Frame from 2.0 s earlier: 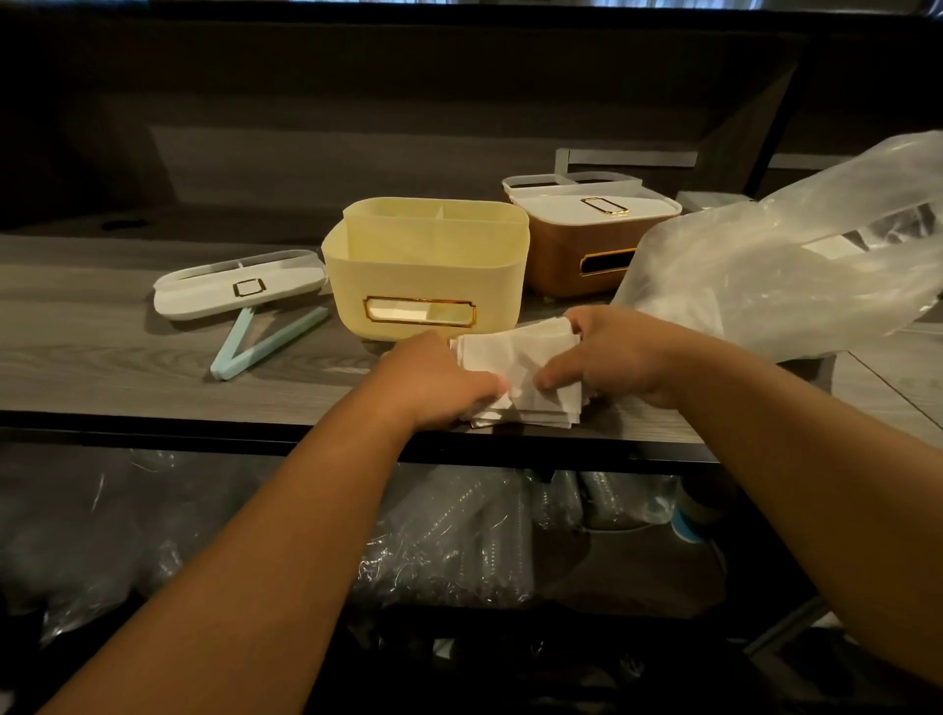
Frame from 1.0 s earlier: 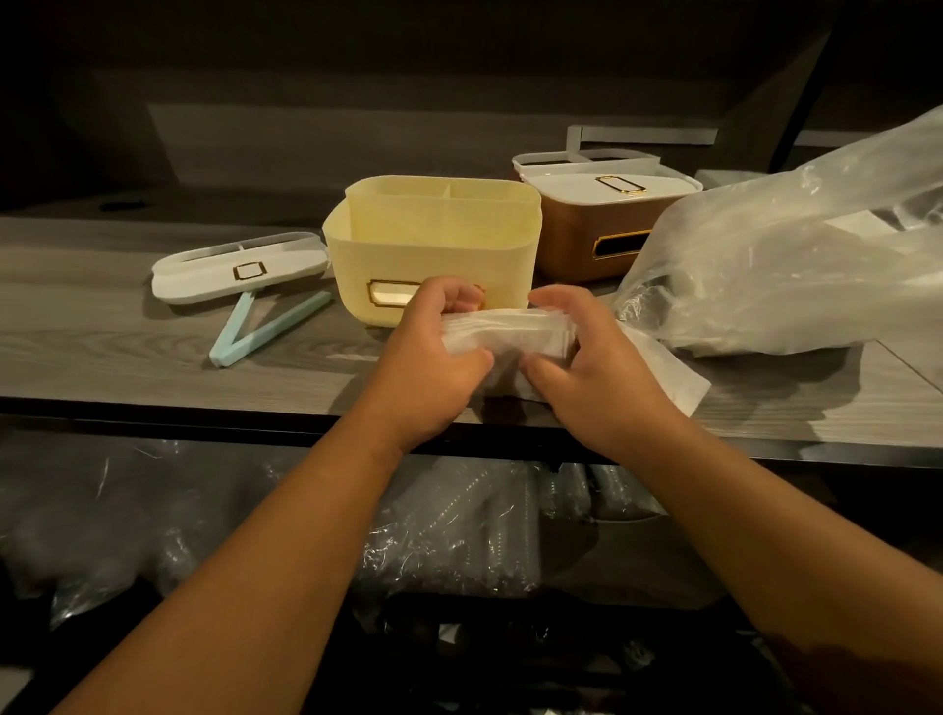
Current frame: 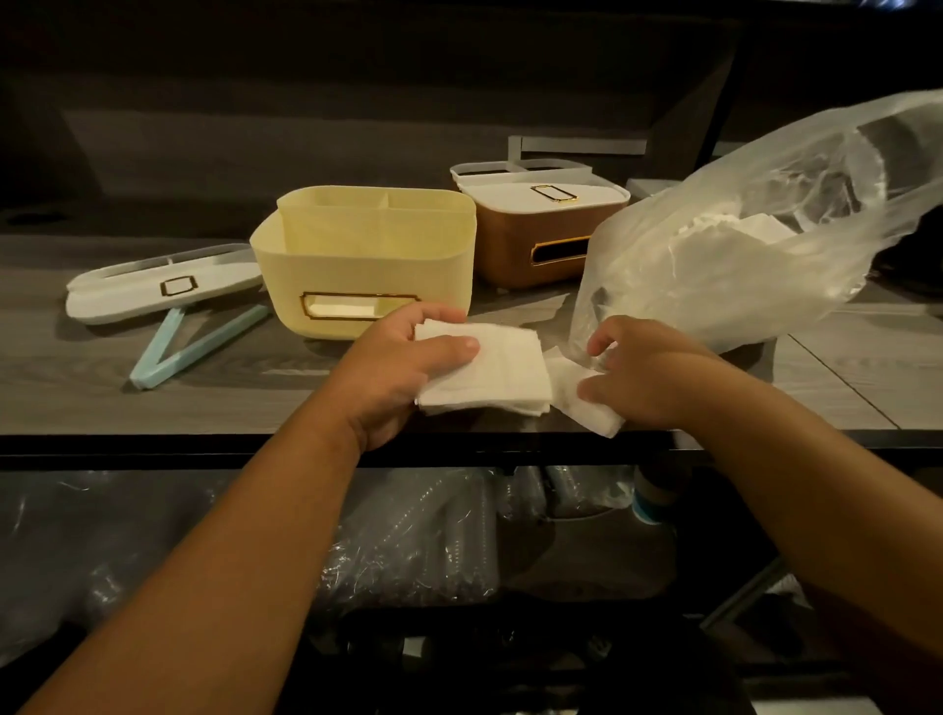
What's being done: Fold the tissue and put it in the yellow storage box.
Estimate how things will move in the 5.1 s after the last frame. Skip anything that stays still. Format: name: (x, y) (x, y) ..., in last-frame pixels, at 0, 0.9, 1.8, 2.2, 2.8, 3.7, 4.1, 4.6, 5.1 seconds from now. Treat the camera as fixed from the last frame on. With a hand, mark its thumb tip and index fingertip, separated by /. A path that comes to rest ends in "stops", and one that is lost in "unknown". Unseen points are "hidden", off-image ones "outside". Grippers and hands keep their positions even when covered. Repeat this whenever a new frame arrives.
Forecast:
stack of white tissues: (483, 369) (448, 382) (446, 346) (458, 345) (445, 339) (446, 356) (426, 215) (345, 181) (335, 243)
single white tissue: (582, 394) (484, 392) hidden hidden hidden hidden hidden hidden hidden
left hand: (477, 350)/(470, 321) (448, 374)/(438, 334) (438, 351)/(443, 303) (443, 356)/(435, 323) (433, 321)/(394, 295) (435, 361)/(410, 317) (400, 203)/(401, 204) (326, 163)/(310, 130) (308, 216)/(303, 212)
right hand: (573, 385)/(583, 346) (462, 361)/(477, 312) (446, 360)/(444, 292) (464, 368)/(497, 265) (449, 357)/(474, 274) (453, 373)/(470, 318) (442, 188)/(466, 146) (351, 179)/(379, 188) (332, 256)/(350, 250)

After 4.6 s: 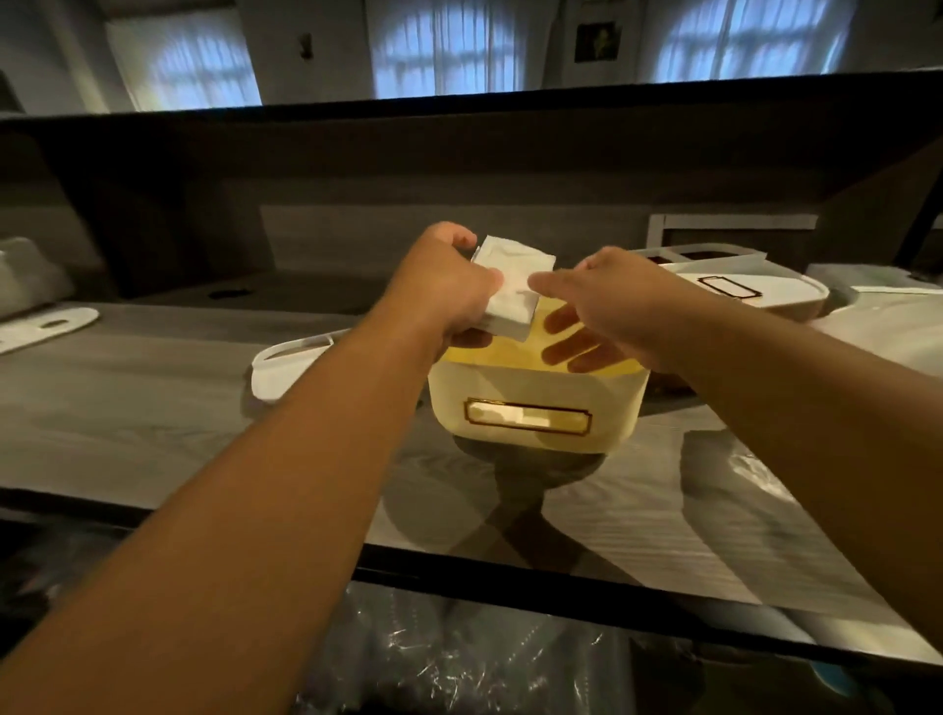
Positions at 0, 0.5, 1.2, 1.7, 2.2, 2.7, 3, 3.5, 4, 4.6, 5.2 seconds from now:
stack of white tissues: (511, 284) (491, 341) (487, 348) stops
stack of white tissues: hidden hidden hidden hidden hidden hidden hidden hidden hidden (939, 306) (718, 384)
clear plastic bag of tissues: (877, 346) (877, 346) (877, 346) (877, 346) outside outside outside outside outside outside (906, 387)
left hand: (501, 273)/(486, 240) (472, 318)/(466, 313) (510, 306)/(530, 278) (884, 316)/(921, 284) (866, 386)/(859, 315) (920, 336)/(905, 313) outside/(911, 301) (922, 371)/(920, 373) outside outside/(884, 255) (768, 420)/(729, 362)
right hand: (523, 287)/(543, 290) (494, 359)/(506, 349) (527, 351)/(532, 353) (920, 318)/(906, 310) (937, 308)/(888, 303) outside/(912, 328) (930, 384)/(903, 354) outside/(933, 355) (931, 355)/(941, 370) (936, 283)/(936, 273) (753, 374)/(727, 352)

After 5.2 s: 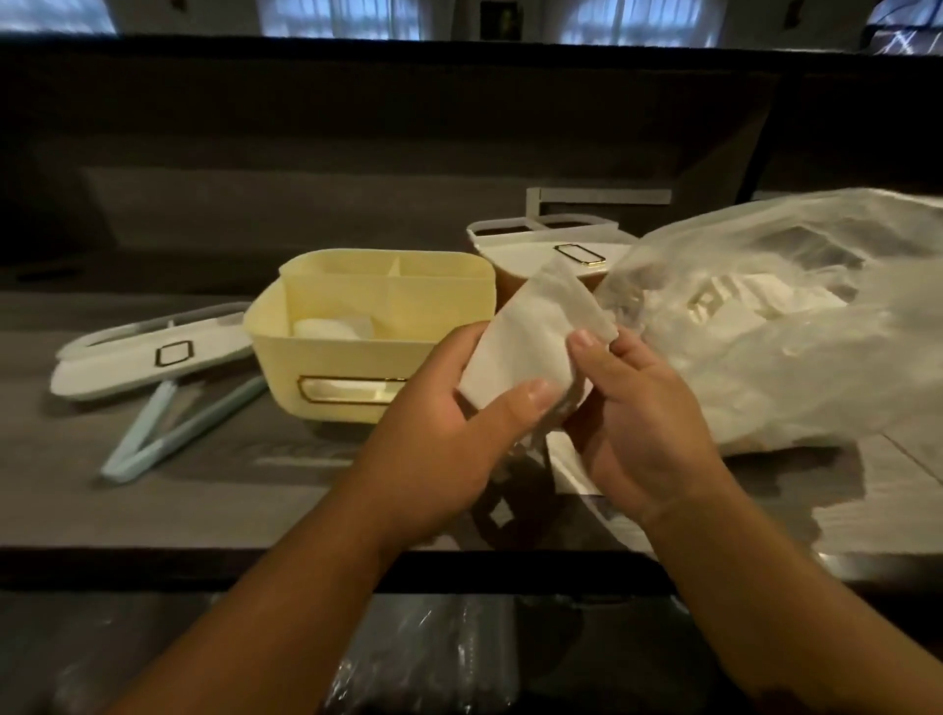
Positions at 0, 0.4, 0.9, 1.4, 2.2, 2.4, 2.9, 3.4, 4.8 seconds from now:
stack of white tissues: (533, 346) (434, 447) (442, 456) (449, 461) (426, 464) (428, 464) (427, 469) (422, 460) (458, 473)
left hand: (552, 377)/(534, 322) (428, 449)/(432, 415) (421, 457)/(426, 423) (431, 460)/(418, 427) (424, 465)/(402, 406) (412, 469)/(400, 388) (416, 476)/(399, 373) (404, 460)/(389, 413) (451, 475)/(421, 400)
right hand: (573, 335)/(555, 316) (452, 446)/(464, 389) (453, 463)/(454, 376) (482, 431)/(485, 367) (508, 391)/(493, 387) (496, 394)/(496, 384) (487, 432)/(481, 434) (499, 407)/(481, 375) (478, 481)/(474, 412)

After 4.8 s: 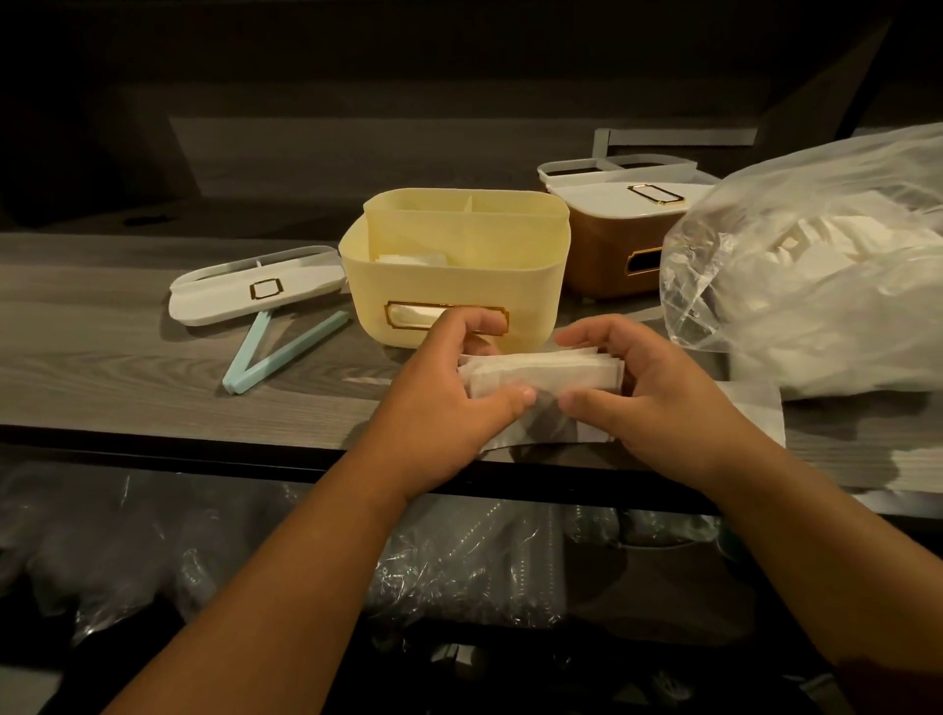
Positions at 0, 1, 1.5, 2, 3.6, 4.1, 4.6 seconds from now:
stack of white tissues: (539, 389) (595, 416) (580, 402) (559, 393) (488, 167) (424, 227) (412, 247)
single white tissue: (754, 410) (625, 360) (561, 331) hidden hidden hidden hidden
left hand: (534, 391)/(508, 322) (570, 416)/(581, 360) (562, 393)/(554, 360) (542, 378)/(528, 340) (494, 120)/(481, 103) (439, 214)/(430, 155) (416, 217)/(406, 141)
right hand: (557, 399)/(556, 335) (633, 377)/(645, 385) (554, 365)/(527, 314) (558, 362)/(551, 333) (500, 148)/(517, 94) (420, 238)/(408, 178) (409, 279)/(387, 218)

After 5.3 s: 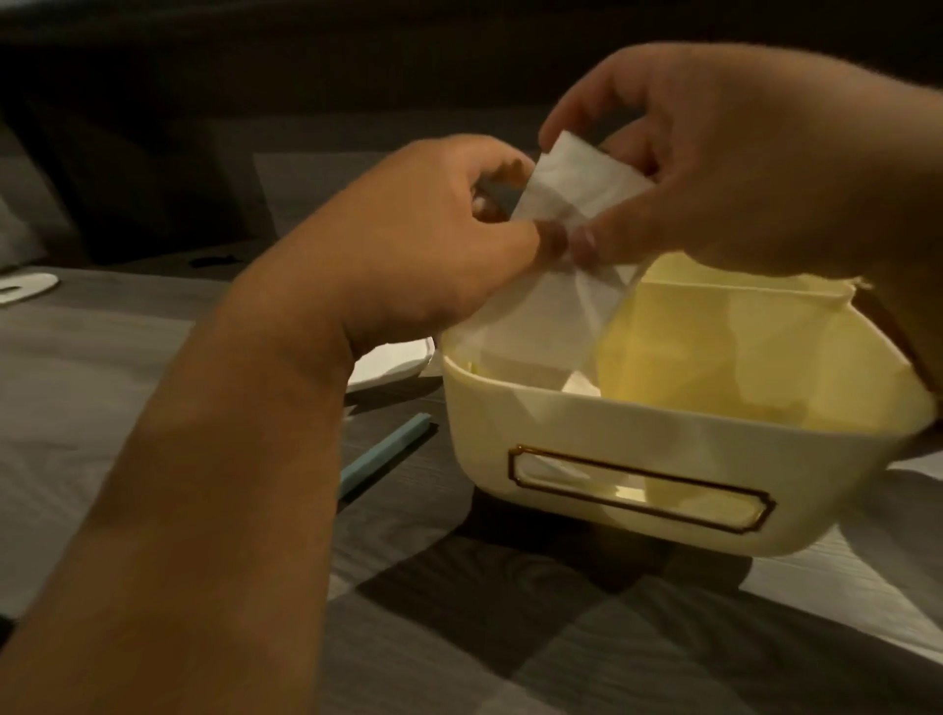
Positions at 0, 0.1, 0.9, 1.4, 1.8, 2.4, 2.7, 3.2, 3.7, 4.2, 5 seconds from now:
stack of white tissues: (553, 273) (553, 271) (559, 266) (527, 361) (537, 362) (538, 358) (532, 357) (546, 349) stops
left hand: (578, 228)/(562, 177) (577, 219)/(572, 185) (540, 254)/(526, 200) (522, 281)/(515, 248) (511, 253)/(522, 223) (478, 270)/(496, 250) (479, 275)/(495, 248) outside outside outside outside
right hand: (550, 269)/(523, 143) (563, 261)/(534, 153) (571, 264)/(565, 233) (541, 393)/(519, 381) (544, 426)/(482, 354) (557, 403)/(509, 329) (538, 408)/(490, 336) outside outside outside outside

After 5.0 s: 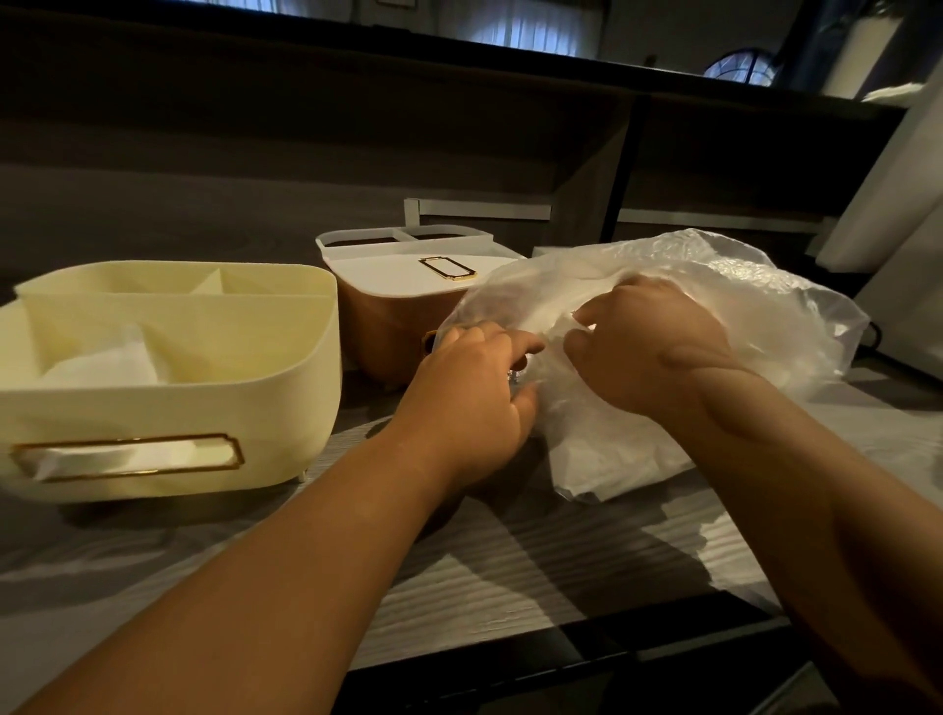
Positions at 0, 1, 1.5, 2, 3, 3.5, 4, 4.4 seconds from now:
stack of white tissues: hidden (558, 293) (338, 471) (341, 537) (277, 504) (272, 529) (246, 532) (253, 533)
clear plastic bag of tissues: (648, 361) (603, 396) stops
left hand: (540, 379)/(545, 327) (562, 313)/(494, 230) (308, 512)/(256, 391) (290, 565)/(289, 483) (241, 546)/(216, 440) (267, 563)/(254, 449) (227, 535)/(151, 458) (244, 536)/(180, 477)
right hand: (575, 318)/(586, 343) (596, 213)/(575, 230) (417, 399)/(383, 395) (392, 471)/(340, 474) (307, 537)/(288, 455) (293, 547)/(266, 425) (285, 537)/(289, 411) (293, 532)/(286, 462)

